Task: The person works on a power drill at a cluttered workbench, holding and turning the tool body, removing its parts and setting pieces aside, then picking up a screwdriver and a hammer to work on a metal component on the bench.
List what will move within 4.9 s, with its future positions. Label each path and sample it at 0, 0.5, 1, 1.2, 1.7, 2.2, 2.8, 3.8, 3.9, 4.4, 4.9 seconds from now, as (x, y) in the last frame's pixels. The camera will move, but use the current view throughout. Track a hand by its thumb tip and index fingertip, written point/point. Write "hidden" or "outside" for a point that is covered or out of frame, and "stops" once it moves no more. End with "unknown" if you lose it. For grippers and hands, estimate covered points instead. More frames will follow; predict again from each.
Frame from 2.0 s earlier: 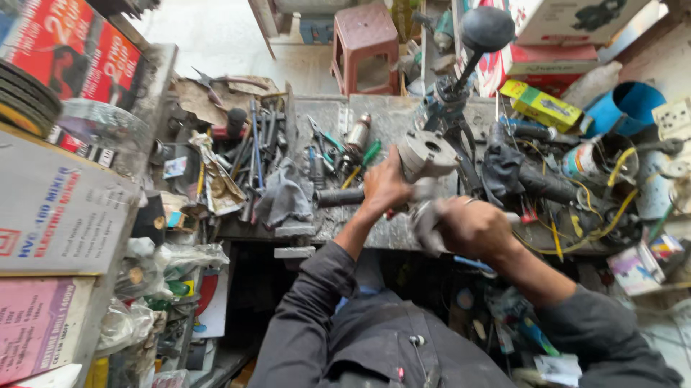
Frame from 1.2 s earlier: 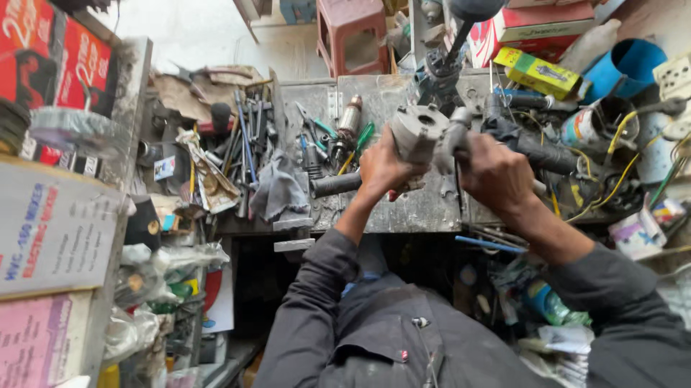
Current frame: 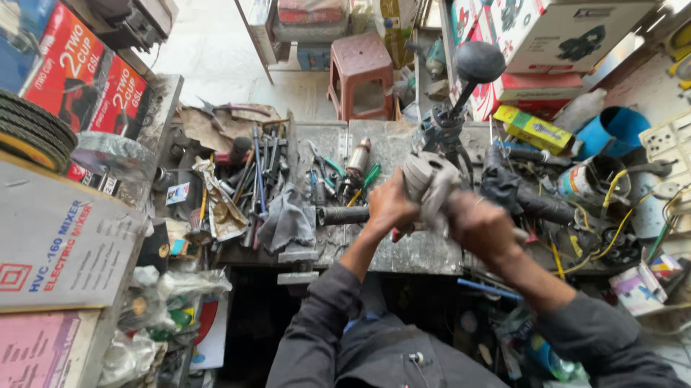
power drill body with grey metal gear housing: (422, 181) (428, 188) (408, 188) (407, 188) (419, 212) (431, 218) (425, 209) (410, 189) (410, 184) (408, 186) (415, 190)
claw hammer with metal handle: (437, 200) (465, 208) (460, 204) (446, 210) hidden hidden (441, 218) stops
left hand: (424, 209)/(403, 180) (429, 220)/(406, 181) (418, 215)/(388, 178) (418, 217)/(386, 178) (419, 238)/(398, 192) (422, 251)/(428, 178) (431, 234)/(417, 185) (427, 213)/(410, 162) (435, 202)/(408, 160) (431, 178)/(406, 161) (441, 184)/(415, 164)
right hand: (445, 223)/(450, 215) (469, 219)/(477, 207) (458, 219)/(467, 211) (446, 226)/(453, 216) (436, 233)/(445, 201) (429, 251)/(442, 189) (412, 233)/(430, 181) (554, 253)/(559, 247) (561, 261)/(565, 257) (551, 257)/(563, 256) (546, 254)/(550, 254)

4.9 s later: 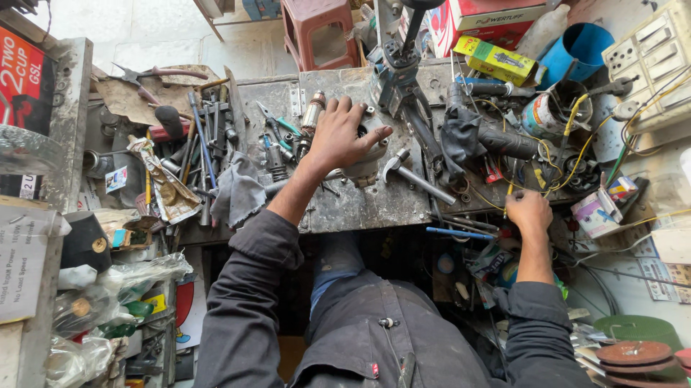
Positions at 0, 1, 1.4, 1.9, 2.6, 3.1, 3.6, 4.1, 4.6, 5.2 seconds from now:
yellow-handled screwdriver: (510, 192) (497, 224) (496, 224) (415, 198) (416, 195) (430, 189) (447, 189) (456, 161) (469, 179) (467, 204)
left hand: (389, 132)/(362, 113) (390, 135)/(363, 112) (388, 134)/(362, 111) (374, 169)/(360, 111) (371, 169)/(359, 110) (371, 171)/(358, 109) (374, 172)/(362, 109) (381, 170)/(372, 109) stops
right hand: (508, 191)/(513, 189) (495, 227)/(486, 224) (503, 225)/(486, 230) (424, 209)/(417, 207) (418, 202)/(415, 198) (433, 199)/(436, 193) (457, 193)/(457, 183) (457, 163)/(464, 161) (464, 180)/(472, 158) (464, 210)/(455, 168)

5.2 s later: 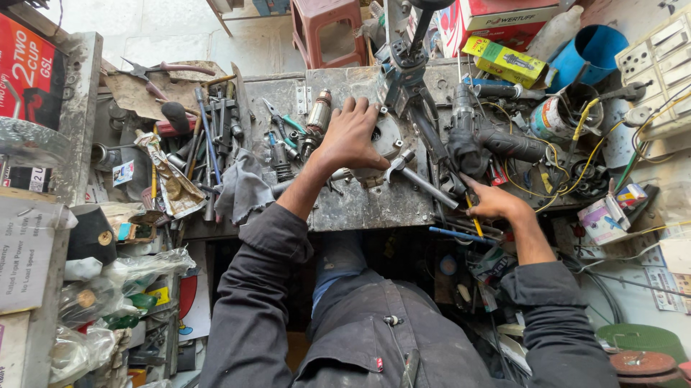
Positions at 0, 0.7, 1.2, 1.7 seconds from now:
yellow-handled screwdriver: (471, 207) (474, 219) (473, 219) (473, 232)

